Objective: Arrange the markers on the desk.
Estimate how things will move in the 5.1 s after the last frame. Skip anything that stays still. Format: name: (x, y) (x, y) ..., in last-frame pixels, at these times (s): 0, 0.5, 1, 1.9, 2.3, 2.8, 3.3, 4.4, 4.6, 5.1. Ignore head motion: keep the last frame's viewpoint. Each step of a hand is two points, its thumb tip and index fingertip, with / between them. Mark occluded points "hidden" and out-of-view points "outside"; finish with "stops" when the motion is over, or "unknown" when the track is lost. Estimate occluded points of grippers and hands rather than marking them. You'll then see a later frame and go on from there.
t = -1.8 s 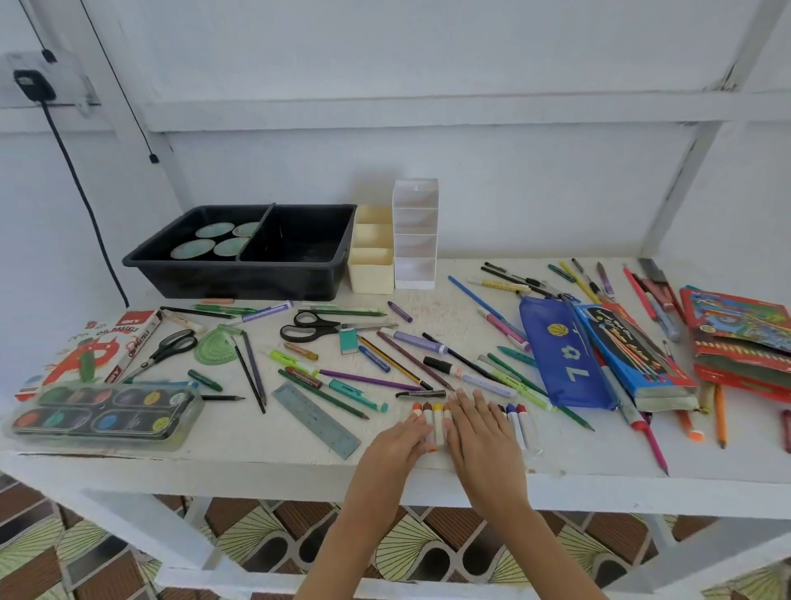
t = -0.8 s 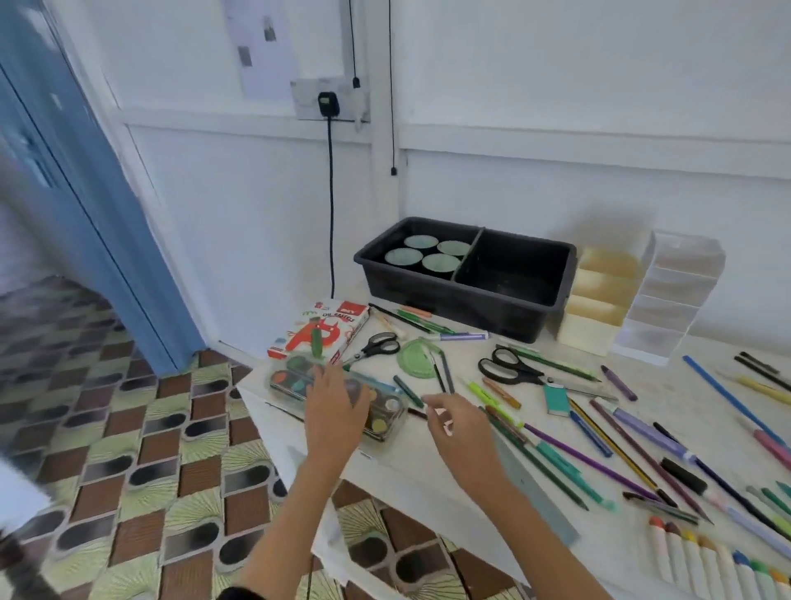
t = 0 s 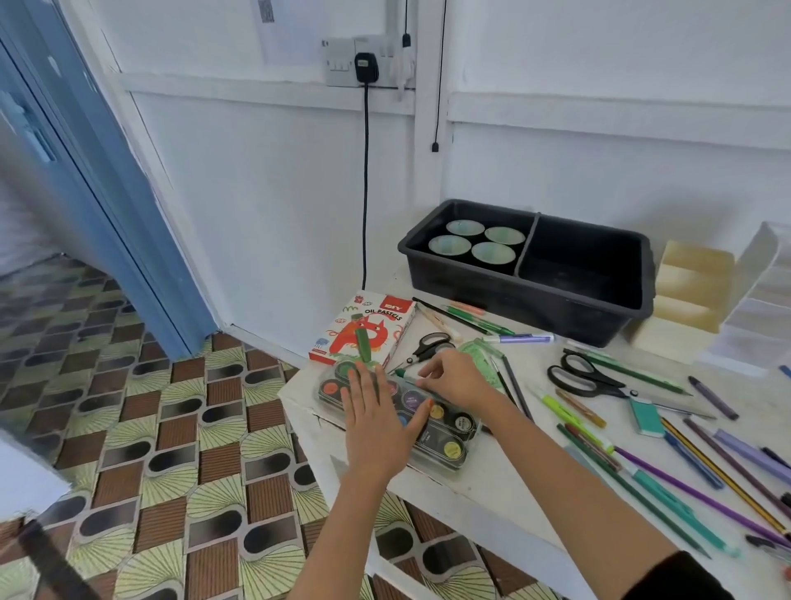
white marker with green cap: hidden (507, 384) outside (789, 590) stops
left hand: (429, 404)/(373, 355) (437, 389)/(382, 361) outside/(758, 511) outside/(770, 527) outside outside (542, 414)/(558, 398) outside outside outside
right hand: (415, 380)/(420, 374) (515, 387)/(514, 371) outside outside outside outside (606, 440)/(589, 427) outside outside outside

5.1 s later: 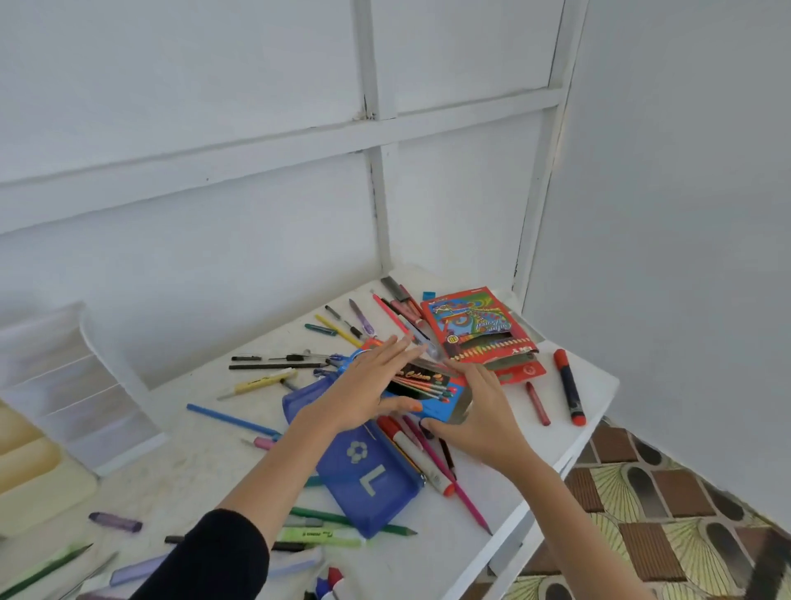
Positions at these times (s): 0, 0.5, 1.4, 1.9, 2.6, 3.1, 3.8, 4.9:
clear tray of white markers: (331, 588) (331, 588) outside outside outside outside hidden hidden
blue water colour marker box: (412, 384) (323, 415) outside outside outside outside outside outside
left hand: (423, 402)/(426, 344) (355, 459)/(345, 372) outside outside outside outside outside outside
right hand: (420, 418)/(442, 361) (376, 457)/(362, 382) outside outside outside outside outside outside

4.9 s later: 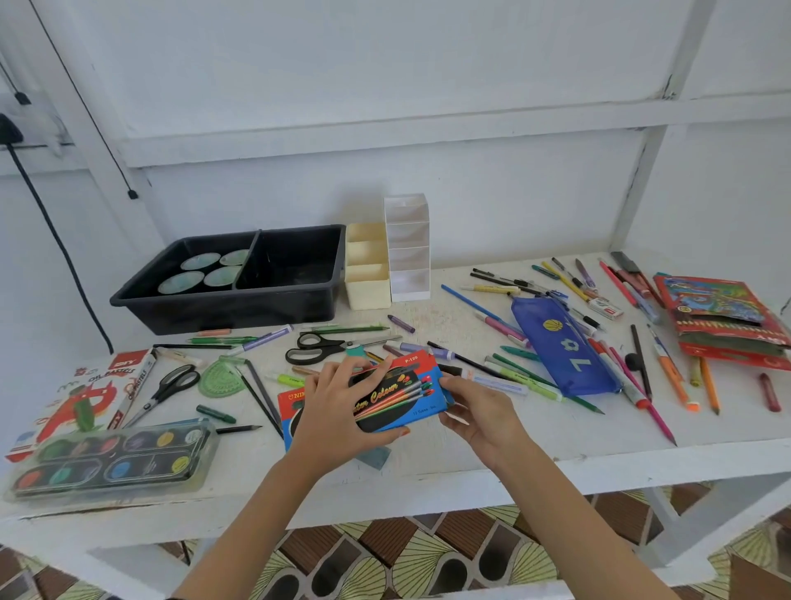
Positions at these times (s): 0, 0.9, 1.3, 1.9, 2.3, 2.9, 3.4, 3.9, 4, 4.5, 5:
blue water colour marker box: (365, 400) (325, 404) (194, 441) (120, 456) (112, 457) stops
red coloured pencil box: (722, 318) (722, 318) (722, 318) (722, 318) (722, 318) (722, 318) (753, 301) (711, 293) (684, 284) (604, 298) (595, 307)
translucent slotted storage tray: hidden hidden hidden hidden hidden hidden hidden outside outside outside (789, 282)
left hand: (407, 422)/(387, 359) (357, 427)/(348, 363) (177, 458)/(175, 446) (105, 475)/(92, 449) (241, 389)/(240, 373) (574, 326)/(584, 322) (714, 319)/(704, 302) (682, 303)/(674, 284) (656, 294)/(646, 278) (602, 304)/(585, 289) (736, 309)/(710, 289)
right hand: (439, 379)/(438, 382) (384, 380)/(392, 374) (248, 425)/(263, 419) (150, 465)/(190, 411) (304, 372)/(304, 359) (639, 354)/(625, 348) (782, 337)/(783, 320) (738, 310)/(751, 295) (712, 300)/(722, 283) (655, 297)/(650, 287) (739, 318)/(753, 300)

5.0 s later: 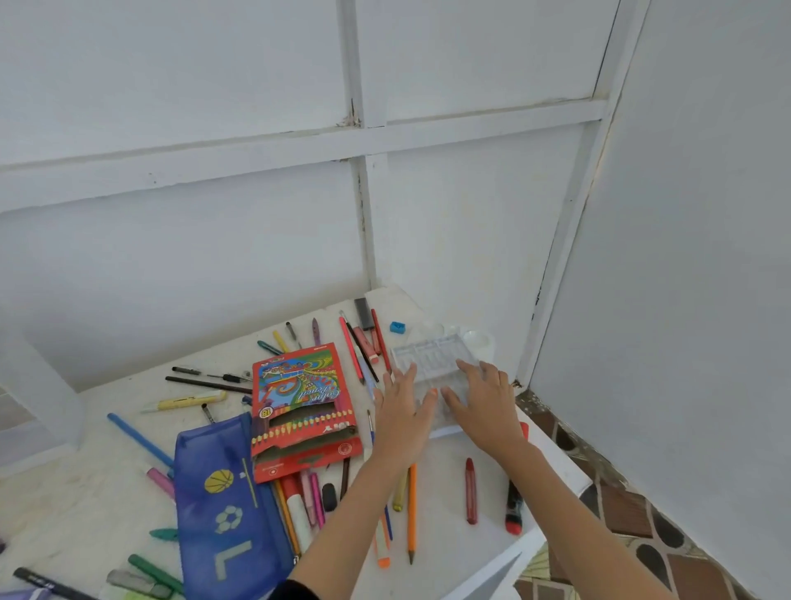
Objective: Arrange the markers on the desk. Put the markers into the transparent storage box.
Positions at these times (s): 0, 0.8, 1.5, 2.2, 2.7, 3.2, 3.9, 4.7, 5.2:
translucent slotted storage tray: (439, 381) outside outside outside outside outside stops
left hand: (433, 386)/(415, 357) (139, 595)/(88, 512) outside outside outside outside outside outside outside
right hand: (447, 386)/(460, 355) outside/(178, 510) outside outside outside outside outside outside outside

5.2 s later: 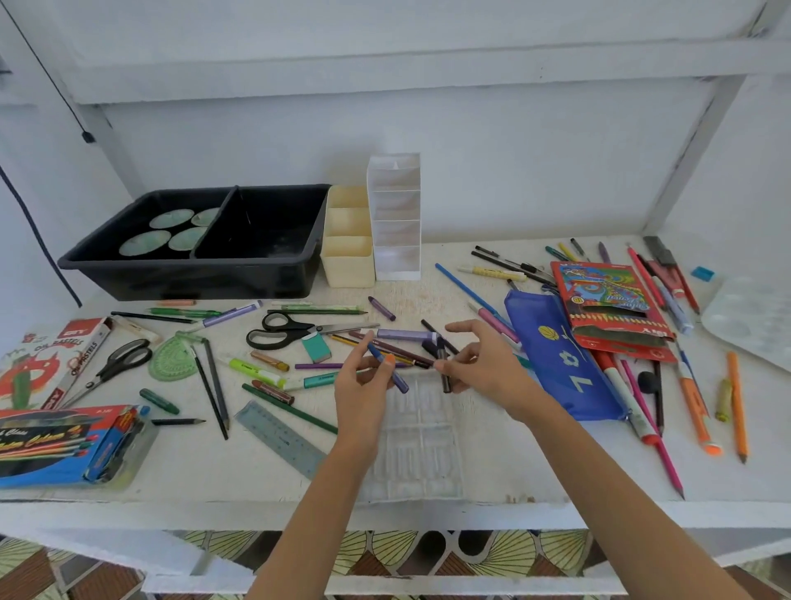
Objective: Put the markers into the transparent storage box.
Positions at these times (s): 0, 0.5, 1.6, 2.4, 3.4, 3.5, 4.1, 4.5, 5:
blue crayon: (388, 367) (413, 391) (434, 388) (434, 396) stops
black crayon: (444, 366) (444, 395) stops
purple crayon: (382, 308) (382, 308) (382, 308) hidden (386, 333) (404, 338) (424, 396) stops
ochre crayon: (269, 361) (269, 361) (269, 361) (269, 361) (297, 339) (318, 328) (403, 381) (411, 395) (412, 394)
left hand: (388, 355)/(370, 326) (416, 379)/(404, 362) (439, 405)/(441, 375) (335, 330)/(346, 323) (289, 344)/(297, 330) (312, 332)/(318, 319) (398, 370)/(400, 353) (410, 380)/(410, 364) (415, 380)/(405, 360)
right hand: (433, 360)/(442, 334) (435, 393)/(447, 372) (447, 398)/(449, 389) (380, 307)/(373, 301) (381, 334)/(384, 307) (402, 341)/(402, 312) (418, 399)/(421, 363) (428, 395)/(424, 376) (428, 395)/(424, 375)

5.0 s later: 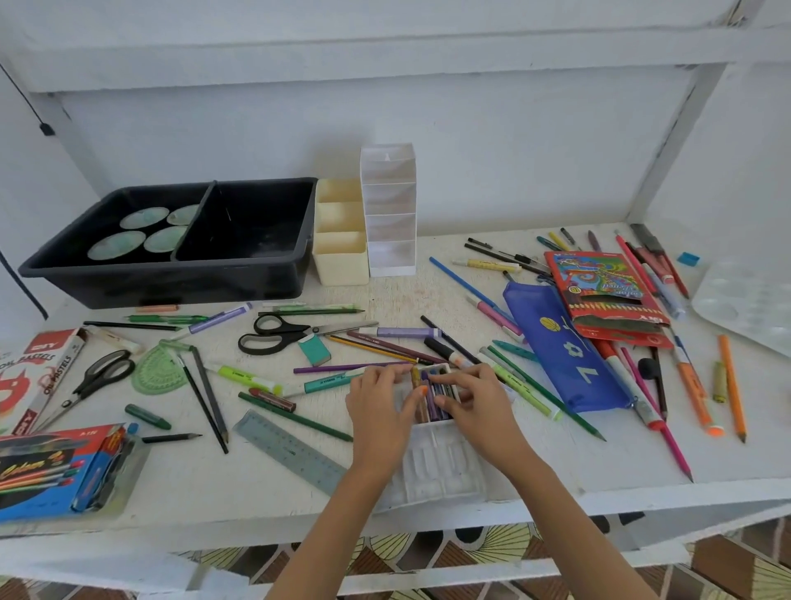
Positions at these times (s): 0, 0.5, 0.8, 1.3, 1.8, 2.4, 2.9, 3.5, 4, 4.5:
brown crayon: (272, 400) (272, 400) (272, 400) (263, 402) (254, 404) (198, 382) (213, 375) (390, 350) (409, 394) (411, 399)
dark green crayon: (148, 417) (148, 417) (148, 417) (148, 417) (148, 417) (160, 422) (197, 376) (355, 356) (396, 389) (398, 394)
left hand: (422, 380)/(410, 359) (421, 400)/(414, 359) (419, 396)/(414, 361) (279, 399)/(287, 371) (202, 437)/(204, 411) (145, 404)/(151, 395) (184, 378)/(188, 368) (349, 340)/(351, 323) (395, 375)/(393, 360) (397, 377)/(393, 358)
right hand: (435, 394)/(430, 373) (435, 395)/(428, 378) (431, 400)/(427, 387) (336, 379)/(322, 369) (269, 400)/(259, 384) (202, 389)/(204, 371) (212, 385)/(217, 344) (390, 352)/(396, 321) (405, 398)/(401, 364) (414, 404)/(409, 385)

